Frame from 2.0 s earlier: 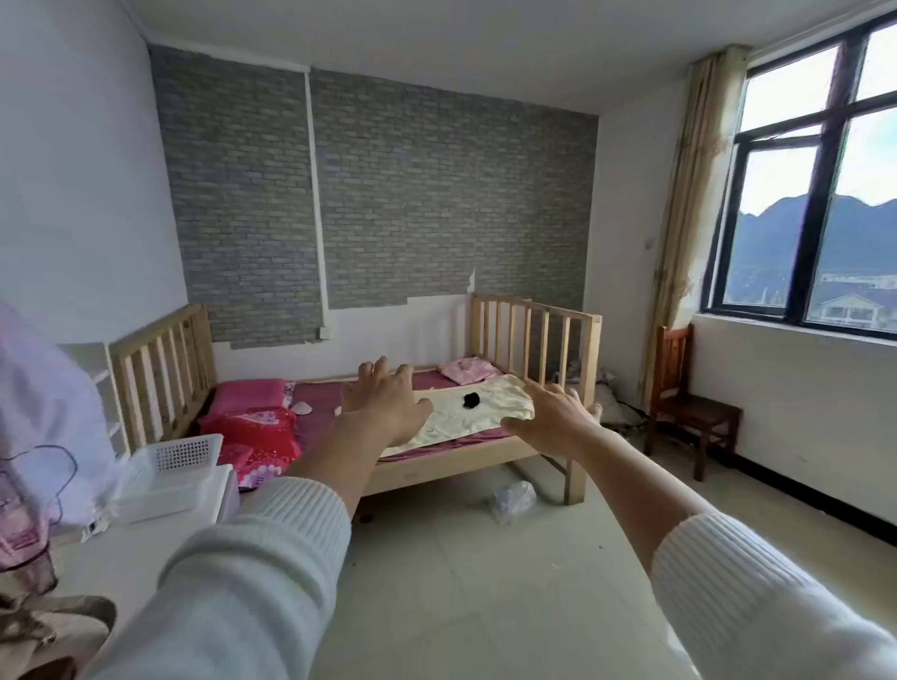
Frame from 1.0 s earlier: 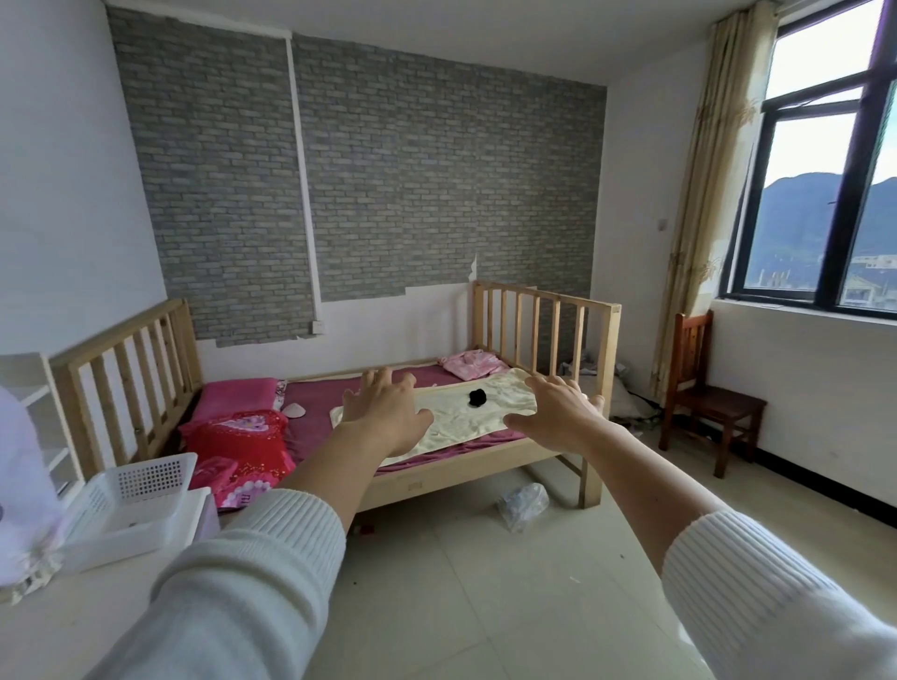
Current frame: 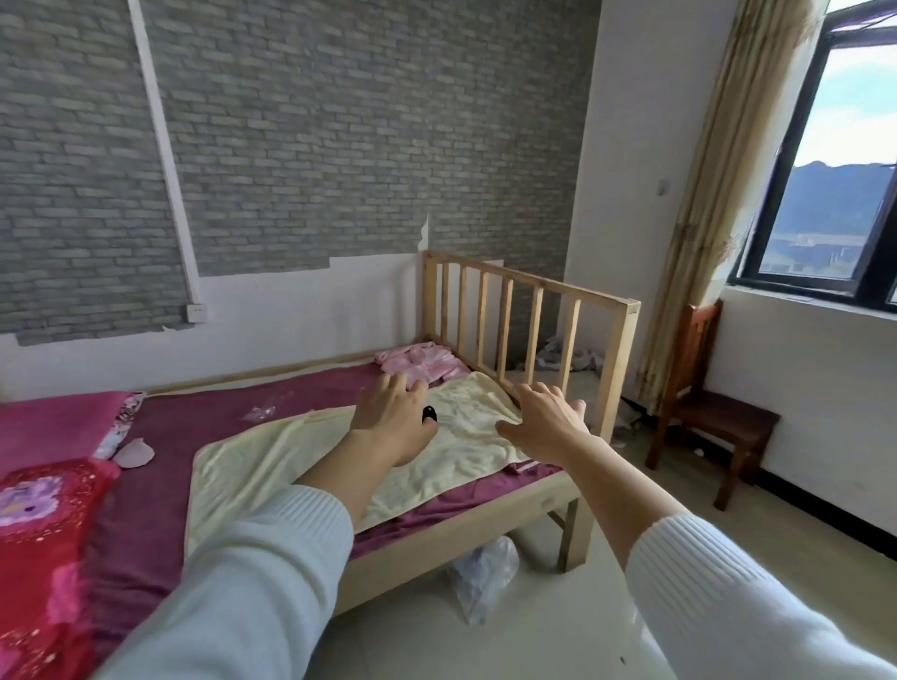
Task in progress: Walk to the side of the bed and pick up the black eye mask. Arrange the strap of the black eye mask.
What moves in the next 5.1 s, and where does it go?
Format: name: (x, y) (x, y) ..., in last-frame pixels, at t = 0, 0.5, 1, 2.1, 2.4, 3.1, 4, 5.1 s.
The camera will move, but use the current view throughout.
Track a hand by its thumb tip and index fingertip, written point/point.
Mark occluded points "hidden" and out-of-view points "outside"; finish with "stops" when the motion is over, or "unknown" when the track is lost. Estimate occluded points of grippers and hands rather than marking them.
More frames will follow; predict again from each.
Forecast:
black and purple eye mask: (429, 414) (429, 414) (429, 414) (426, 419) (427, 424) (435, 393) (424, 350) (420, 351)
left hand: (430, 415)/(419, 388) (450, 342)/(444, 330) (445, 367)/(440, 364) (421, 425)/(423, 427) (425, 429)/(425, 431) (426, 386)/(435, 391) (414, 349)/(420, 348) (419, 335)/(423, 343)
right hand: (495, 420)/(510, 386) (481, 347)/(495, 335) (465, 370)/(473, 366) (435, 426)/(430, 430) (436, 442)/(433, 434) (438, 384)/(442, 387) (454, 317)/(443, 315) (421, 338)/(425, 341)

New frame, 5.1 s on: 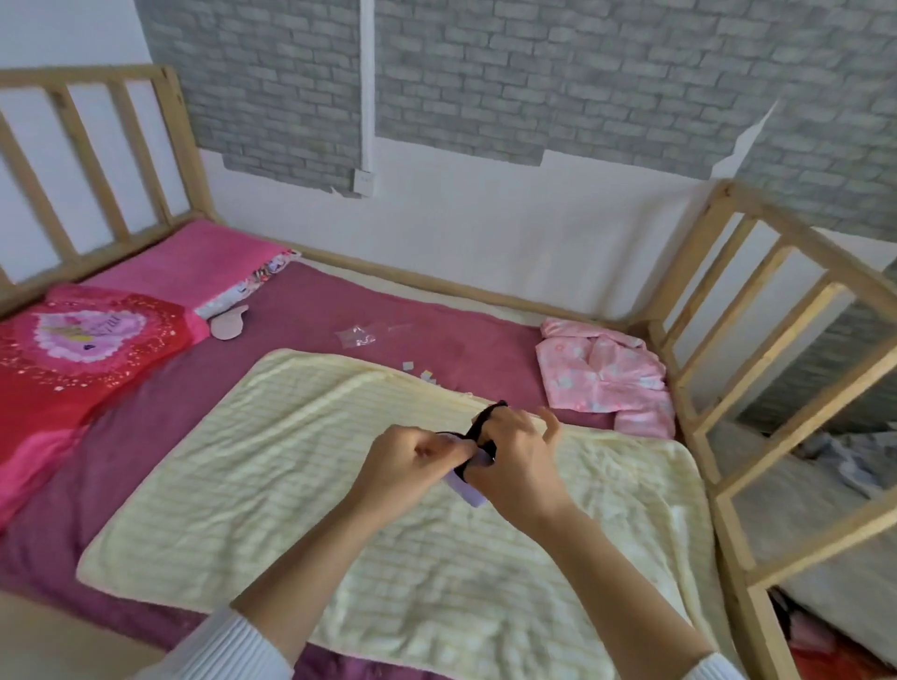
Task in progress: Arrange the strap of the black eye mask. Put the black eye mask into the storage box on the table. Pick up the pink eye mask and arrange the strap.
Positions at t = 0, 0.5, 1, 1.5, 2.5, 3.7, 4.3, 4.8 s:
black and purple eye mask: (468, 471) (93, 639) hidden hidden outside hidden hidden hidden
pink eye mask with black strap: (228, 324) (228, 324) (228, 324) (228, 324) (228, 324) (228, 324) (229, 318) (180, 294)
left hand: (469, 449)/(471, 472) (209, 536)/(227, 544) outside outside outside (38, 328)/(52, 315) (141, 356)/(146, 339) (138, 305)/(145, 313)
right hand: (474, 453)/(486, 463) (252, 530)/(252, 544) outside outside outside (109, 324)/(111, 327) (222, 334)/(236, 340) (183, 305)/(179, 302)

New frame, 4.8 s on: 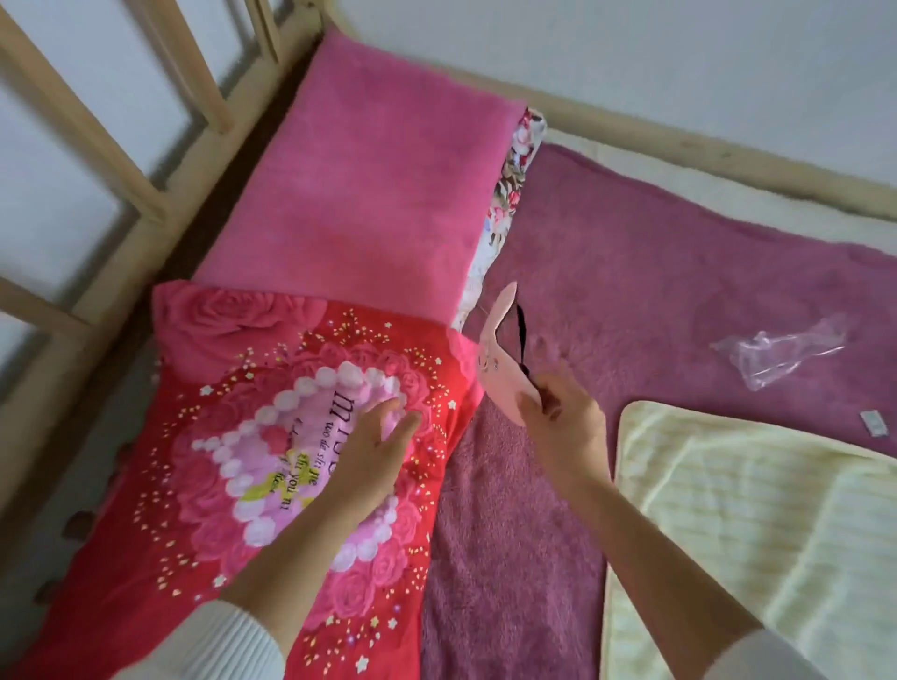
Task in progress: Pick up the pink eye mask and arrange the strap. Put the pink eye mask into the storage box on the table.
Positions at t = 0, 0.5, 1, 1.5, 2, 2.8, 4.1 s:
pink eye mask with black strap: (502, 362) outside hidden hidden hidden hidden hidden
left hand: (421, 410)/(405, 392) outside outside unknown
right hand: (528, 403)/(523, 399) outside unknown

